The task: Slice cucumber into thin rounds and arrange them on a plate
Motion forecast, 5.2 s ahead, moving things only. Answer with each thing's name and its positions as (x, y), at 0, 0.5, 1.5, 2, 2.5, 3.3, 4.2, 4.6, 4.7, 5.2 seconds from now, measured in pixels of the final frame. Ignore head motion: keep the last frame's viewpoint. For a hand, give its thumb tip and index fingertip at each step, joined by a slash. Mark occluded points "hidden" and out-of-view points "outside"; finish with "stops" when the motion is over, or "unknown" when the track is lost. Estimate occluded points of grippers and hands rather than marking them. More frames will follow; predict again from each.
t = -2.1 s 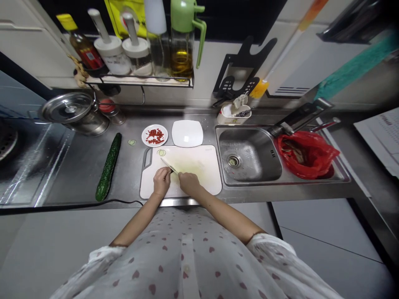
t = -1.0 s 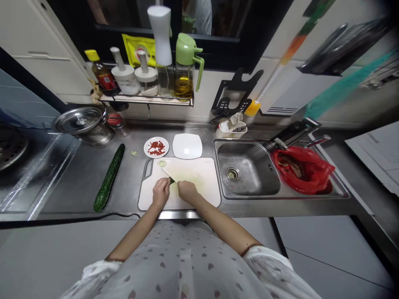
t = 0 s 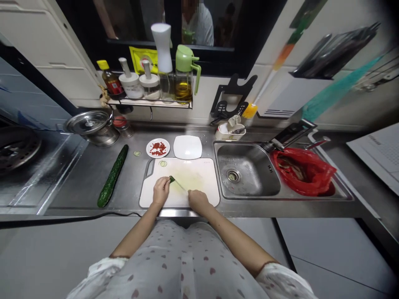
kitchen knife with black handle: (183, 188) (189, 178) (194, 184) (197, 181) (197, 181) (194, 179) (177, 186) stops
thin cucumber slice: hidden (187, 174) (179, 172) (164, 164) stops
left hand: (169, 181)/(171, 180) (168, 180)/(170, 178) (181, 172)/(181, 171) (165, 164)/(165, 164) (163, 164)/(163, 163) (172, 181)/(171, 178) (169, 182)/(171, 182) (169, 182)/(171, 184) stops
right hand: (192, 197)/(190, 197) (195, 190)/(194, 182) (198, 193)/(196, 183) (203, 194)/(203, 184) (203, 194)/(203, 185) (199, 191)/(198, 186) (184, 194)/(185, 194) stops

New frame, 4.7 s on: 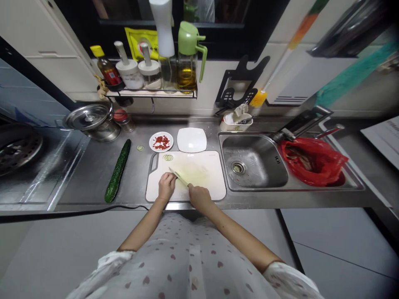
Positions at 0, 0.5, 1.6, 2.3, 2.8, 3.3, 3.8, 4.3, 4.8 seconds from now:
kitchen knife with black handle: (182, 179) (181, 178) (177, 174) (176, 172) (176, 172) (177, 173) (176, 173) (177, 172) (180, 177)
right hand: (192, 190)/(191, 190) (192, 190)/(189, 189) (189, 185)/(186, 184) (188, 183)/(185, 183) (187, 183)/(185, 183) (188, 184)/(185, 183) (187, 183)/(185, 183) (187, 182)/(184, 182) (191, 186)/(188, 186)

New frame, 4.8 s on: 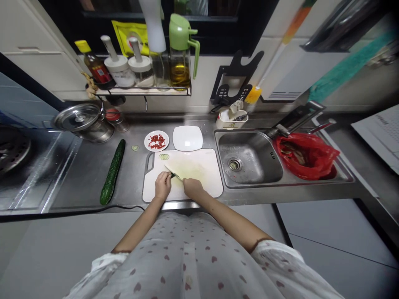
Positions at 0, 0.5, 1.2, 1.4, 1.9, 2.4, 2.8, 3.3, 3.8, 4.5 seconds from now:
kitchen knife with black handle: (177, 176) (172, 172) (184, 178) (188, 175) (195, 178) (196, 179) (199, 174) (201, 174) (200, 174) (190, 175)
thin cucumber slice: hidden hidden (183, 176) (187, 171) (189, 170) (183, 169) (171, 162) (168, 157) stops
left hand: (170, 175)/(172, 175) (169, 175)/(172, 175) (170, 175)/(172, 172) (168, 175)/(169, 170) (185, 169)/(186, 164) (186, 168)/(185, 168) (171, 161)/(169, 162) (167, 157)/(167, 156) (166, 158)/(166, 157) (172, 177)/(174, 175)
right hand: (188, 185)/(185, 184) (181, 179)/(179, 179) (193, 187)/(192, 185) (195, 187)/(196, 181) (198, 188)/(198, 176) (200, 189)/(201, 179) (204, 186)/(206, 178) (205, 186)/(208, 179) (204, 185)/(206, 178) (197, 186)/(197, 185)

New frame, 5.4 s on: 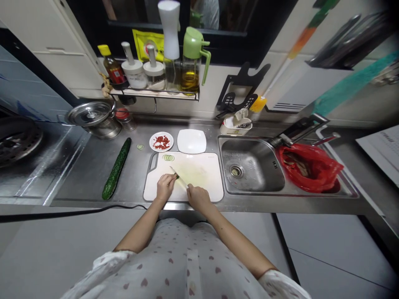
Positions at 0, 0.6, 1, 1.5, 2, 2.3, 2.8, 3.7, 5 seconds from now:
kitchen knife with black handle: (182, 180) (180, 180) (180, 180) (179, 178) (179, 177) (177, 176) (177, 176) (176, 174) (176, 173)
right hand: (189, 189)/(189, 190) (191, 191)/(189, 191) (190, 191)/(188, 191) (188, 190)/(185, 190) (188, 190)/(185, 189) (187, 188)/(184, 187) (186, 187)/(183, 186) (185, 184)/(183, 184) (185, 183)/(183, 183)

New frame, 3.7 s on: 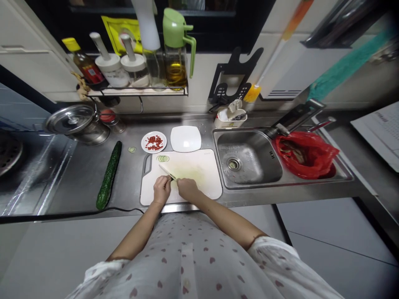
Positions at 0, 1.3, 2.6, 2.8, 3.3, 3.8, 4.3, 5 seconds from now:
kitchen knife with black handle: (171, 175) (172, 174) (185, 187) (186, 187) (177, 178) (186, 176) (194, 180) (201, 175)
thin cucumber slice: hidden hidden hidden hidden hidden (186, 173) (180, 168) (172, 162)
left hand: (169, 179)/(171, 181) (169, 179)/(172, 180) (169, 179)/(172, 179) (169, 179)/(171, 178) (169, 179)/(171, 178) (166, 179)/(167, 174) (189, 173)/(190, 171) (171, 161)/(171, 161)
right hand: (182, 185)/(180, 185) (182, 183)/(180, 183) (197, 197)/(194, 196) (197, 198)/(195, 196) (187, 188)/(186, 187) (192, 188)/(193, 180) (198, 189)/(197, 178) (206, 186)/(208, 178)

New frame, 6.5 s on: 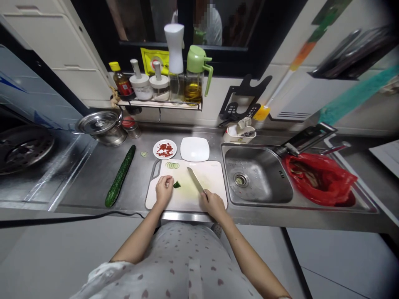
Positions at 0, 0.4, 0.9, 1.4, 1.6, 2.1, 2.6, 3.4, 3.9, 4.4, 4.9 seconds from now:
kitchen knife with black handle: (198, 184) (187, 188) (183, 188) (182, 189) (182, 188) (180, 186) stops
left hand: (171, 179)/(172, 178) (176, 184)/(177, 183) (176, 186)/(179, 185) stops
right hand: (203, 193)/(203, 195) (192, 195)/(193, 198) (190, 197)/(191, 199) (191, 201)/(190, 201) (191, 200)/(189, 200) (190, 199)/(187, 198) (188, 198)/(186, 197) stops

